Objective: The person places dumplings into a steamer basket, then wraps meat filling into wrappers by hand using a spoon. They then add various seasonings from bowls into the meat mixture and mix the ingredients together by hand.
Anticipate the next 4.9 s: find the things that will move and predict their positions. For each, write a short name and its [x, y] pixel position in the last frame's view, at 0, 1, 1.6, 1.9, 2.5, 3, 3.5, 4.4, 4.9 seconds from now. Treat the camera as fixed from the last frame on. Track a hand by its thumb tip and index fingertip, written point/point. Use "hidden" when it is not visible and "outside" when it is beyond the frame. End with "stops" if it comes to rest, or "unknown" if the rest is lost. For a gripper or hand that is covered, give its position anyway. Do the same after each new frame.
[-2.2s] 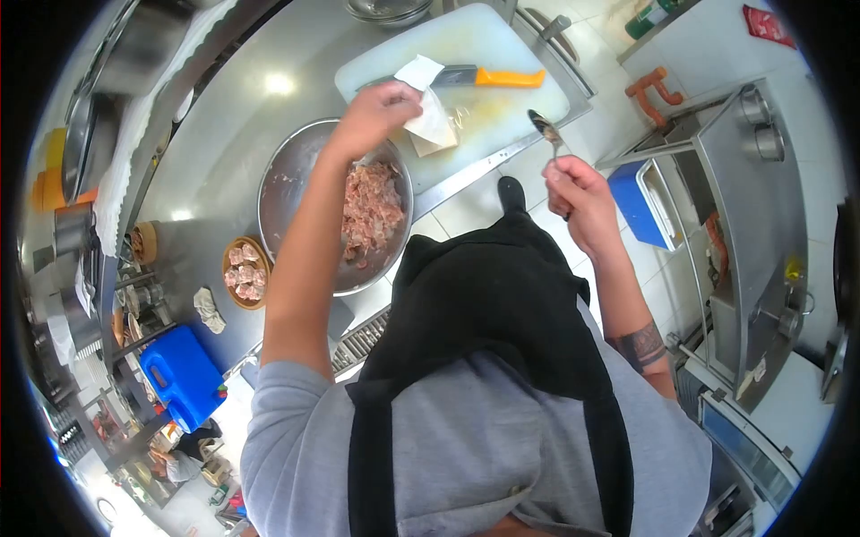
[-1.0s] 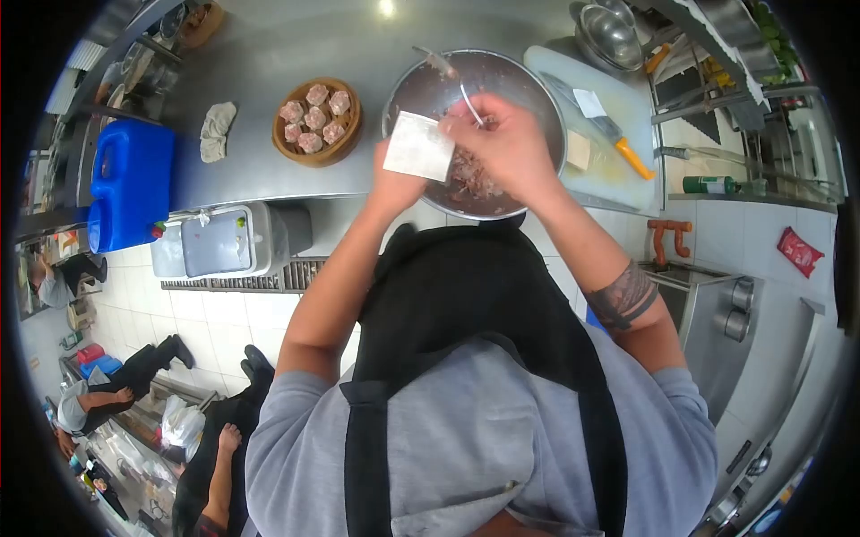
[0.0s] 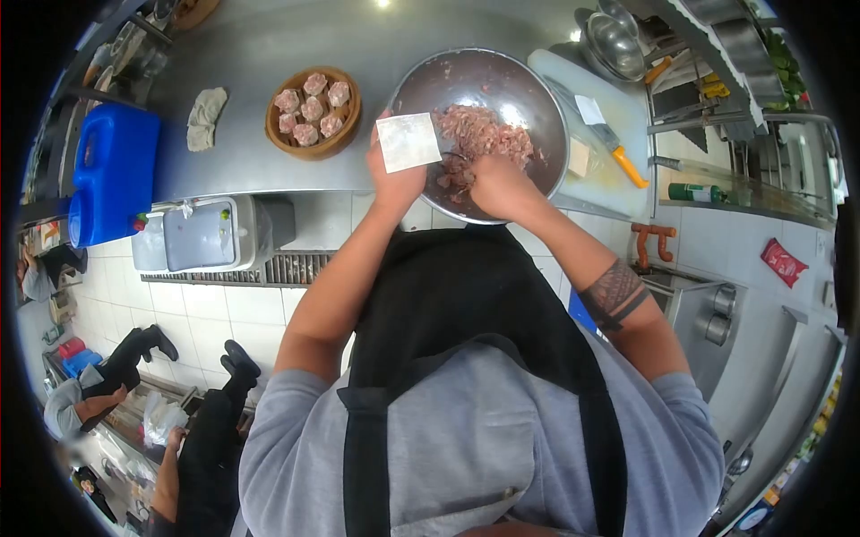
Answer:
square dumpling wrapper: [408, 141] [380, 140] [400, 144] [400, 145] [392, 128] [455, 124] [461, 134] [438, 169] [381, 196]
metal spoon: [464, 170] [463, 170] [456, 168] [455, 181] [503, 156] [507, 127] [515, 137] [492, 173] [433, 195]
pink minced meat filling: [484, 140] [482, 142] [484, 145] [485, 145] [481, 150] [485, 161] stops
left hand: [422, 140]/[423, 125] [396, 135]/[406, 124] [415, 142]/[426, 126] [418, 146]/[424, 127] [408, 122]/[415, 111] [470, 130]/[472, 113] [478, 153]/[475, 126] [459, 185]/[444, 161] [408, 207]/[392, 176]
right hand: [481, 182]/[481, 183] [484, 183]/[476, 167] [471, 198]/[476, 190] [472, 199]/[469, 193] [514, 169]/[500, 158] [538, 178]/[522, 145] [550, 184]/[535, 154] [560, 208]/[531, 185] [522, 216]/[477, 197]

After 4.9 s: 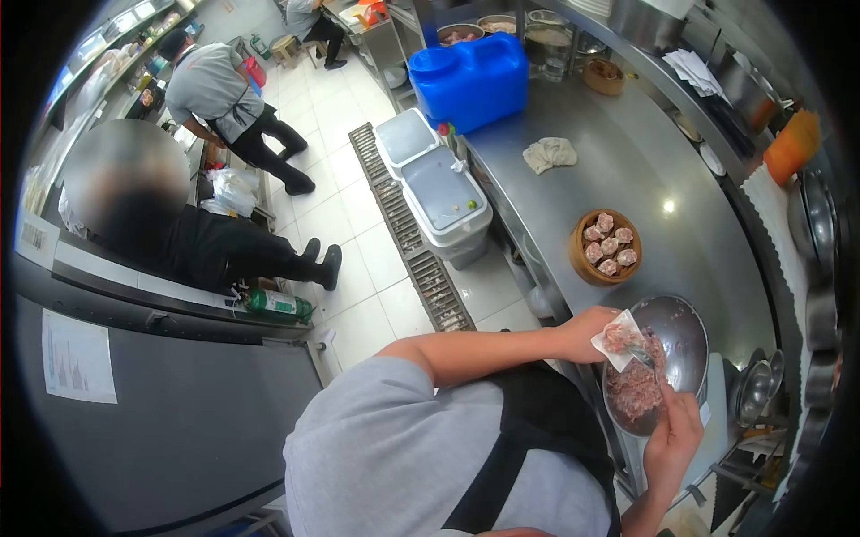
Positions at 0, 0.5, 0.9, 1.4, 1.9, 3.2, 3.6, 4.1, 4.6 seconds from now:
square dumpling wrapper: [619, 340] [607, 335] [611, 328] [612, 327] [610, 328] [617, 321] [653, 403] [637, 436] [637, 436]
metal spoon: [653, 368] [662, 366] [676, 377] [674, 379] [675, 374] [671, 432] [659, 492] [663, 489] [652, 445]
left hand: [623, 359]/[635, 338] [613, 352]/[628, 333] [625, 348]/[624, 326] [624, 338]/[628, 325] [632, 355]/[643, 332] [650, 323]/[665, 324] [694, 399]/[696, 406] [681, 436]/[668, 443] [618, 405]/[614, 403]
right hand: [669, 415]/[668, 388] [672, 405]/[673, 380] [678, 416]/[680, 395] [681, 413]/[684, 396] [677, 415]/[684, 393] [662, 461]/[667, 451] [643, 514]/[648, 505] [646, 503]/[645, 503] [646, 458]/[650, 457]

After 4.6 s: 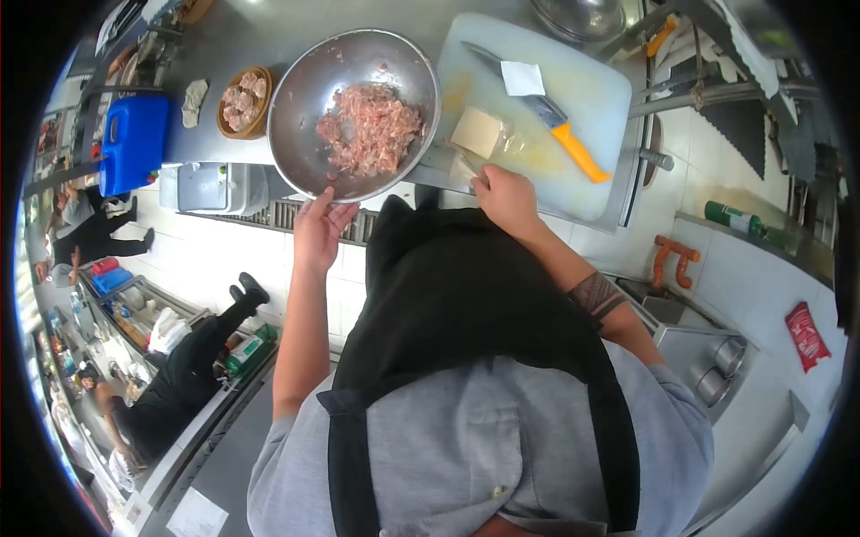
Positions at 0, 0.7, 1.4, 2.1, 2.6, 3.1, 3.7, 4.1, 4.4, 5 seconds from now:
metal spoon: [466, 164] [497, 95] hidden hidden hidden hidden hidden hidden hidden hidden
large steel mixing bowl: [353, 115] [344, 5] outside stops
pink minced meat filling: [368, 129] [359, 23] outside stops
left hand: [326, 191]/[334, 189] [329, 54]/[332, 55] [680, 211]/[679, 197] [776, 189]/[776, 187] [774, 93]/[770, 87] [723, 8]/[712, 0] unknown
right hand: [476, 183]/[487, 175] [512, 127]/[513, 124] [629, 246]/[625, 244] [693, 309]/[689, 314] [752, 191]/[751, 196] [733, 1]/[731, 2] outside outside outside unknown

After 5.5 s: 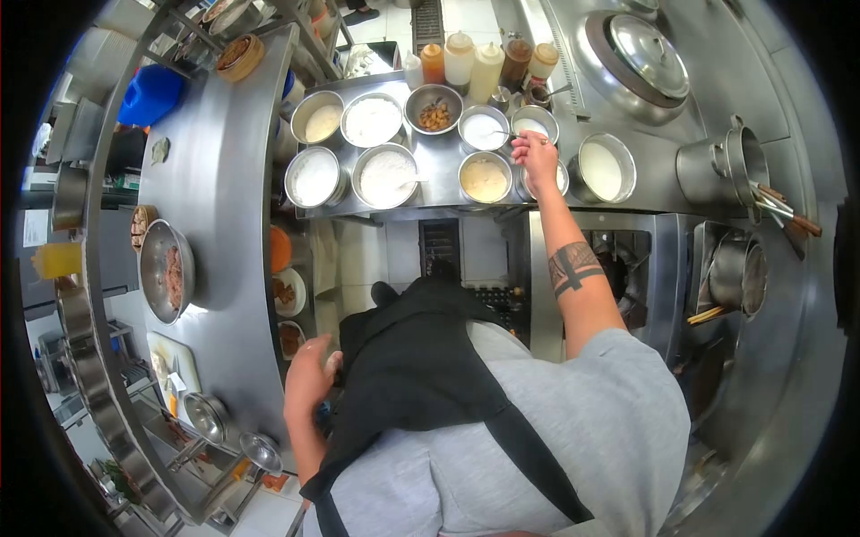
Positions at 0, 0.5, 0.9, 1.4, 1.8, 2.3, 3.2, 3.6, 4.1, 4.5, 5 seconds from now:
large steel mixing bowl: [167, 270] [167, 270] [167, 270] [167, 270] [171, 284] [186, 303] [186, 303] [185, 303] [190, 291] [206, 292] [211, 305]
pink minced meat filling: [173, 278] [173, 278] [173, 278] [173, 278] [182, 290] [198, 306] [196, 308] [194, 306] [201, 296] [218, 298] [219, 307]
long-handled metal seasoning spoon: [505, 133] [515, 143] [516, 144] [471, 139] [188, 228] [147, 288] [144, 295] [130, 299] [342, 97] hidden hidden
left hand: [340, 356]/[329, 337] [332, 349]/[321, 330] [313, 345]/[304, 327] [188, 308]/[172, 302] [192, 315]/[192, 318] [210, 345]/[208, 343] [212, 343]/[208, 340] [211, 342]/[207, 340] [194, 345]/[193, 344] [198, 339]/[204, 346] [209, 354]/[207, 352]
right hand: [531, 132]/[521, 133] [541, 146]/[531, 145] [541, 148]/[533, 147] [497, 138]/[490, 135] [190, 210]/[190, 214] [142, 269]/[145, 276] [138, 279]/[143, 282] [133, 290]/[133, 290] [360, 90]/[360, 94] [513, 118]/[520, 118] [188, 301]/[181, 288]

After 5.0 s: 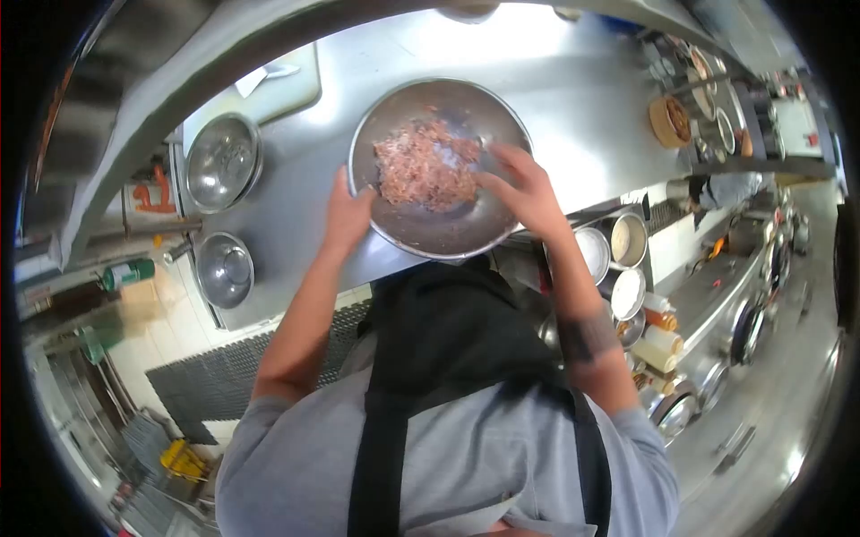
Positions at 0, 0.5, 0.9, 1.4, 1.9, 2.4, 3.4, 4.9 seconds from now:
large steel mixing bowl: [441, 168] [424, 174] [427, 174] [435, 180] [427, 176] [419, 191] [404, 185] [392, 188]
pink minced meat filling: [426, 165] [411, 181] [405, 173] [429, 188] [427, 174] [426, 206] [403, 221] [391, 190]
left hand: [370, 187]/[360, 169] [359, 180]/[352, 167] [364, 193]/[361, 171] [371, 197]/[365, 172] [366, 203]/[354, 180] [346, 207]/[342, 178] [340, 208]/[329, 180] [331, 212]/[316, 176]
right hand: [487, 180]/[492, 149] [408, 172]/[409, 151] [429, 182]/[410, 152] [389, 175]/[397, 152] [407, 192]/[394, 160] [369, 182]/[371, 172] [385, 210]/[375, 201] [397, 150]/[391, 145]

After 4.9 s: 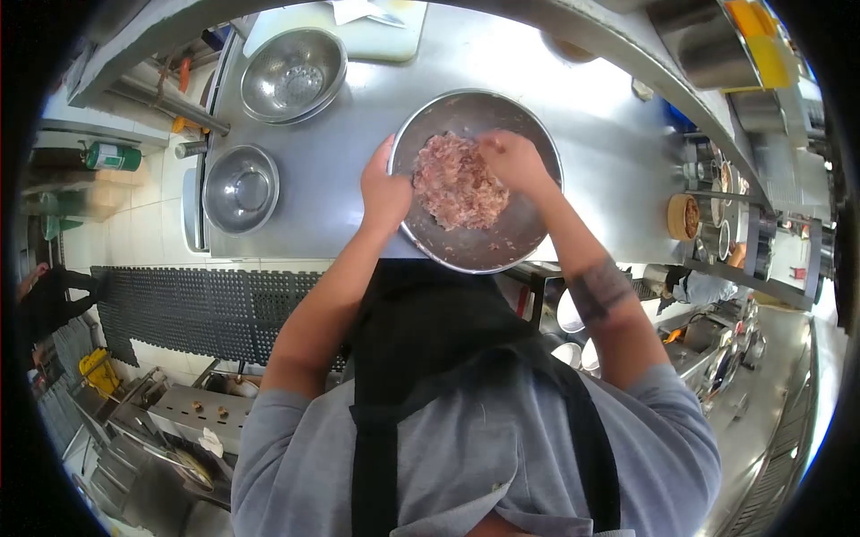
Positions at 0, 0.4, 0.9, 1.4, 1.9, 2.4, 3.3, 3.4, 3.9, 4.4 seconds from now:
large steel mixing bowl: [476, 181] [478, 184] [481, 195] [485, 197] [476, 190] [476, 186] [471, 180] [468, 178] [472, 189] [472, 184]
pink minced meat filling: [460, 181] [463, 212] [468, 204] [487, 204] [474, 197] [471, 200] [458, 197] [464, 175] [463, 203] [476, 181]
left hand: [400, 177]/[397, 135] [403, 173]/[409, 133] [407, 185]/[409, 144] [414, 185]/[414, 148] [406, 190]/[401, 151] [406, 190]/[398, 151] [402, 202]/[390, 162] [401, 201]/[389, 159] [396, 179]/[395, 141] [400, 180]/[395, 142]
right hand: [484, 148]/[476, 140] [473, 228]/[457, 207] [490, 177]/[482, 161] [489, 251]/[468, 237] [491, 151]/[482, 144] [466, 237]/[440, 211] [437, 233]/[415, 208] [432, 206]/[412, 175] [422, 163]/[420, 158] [462, 214]/[435, 181]

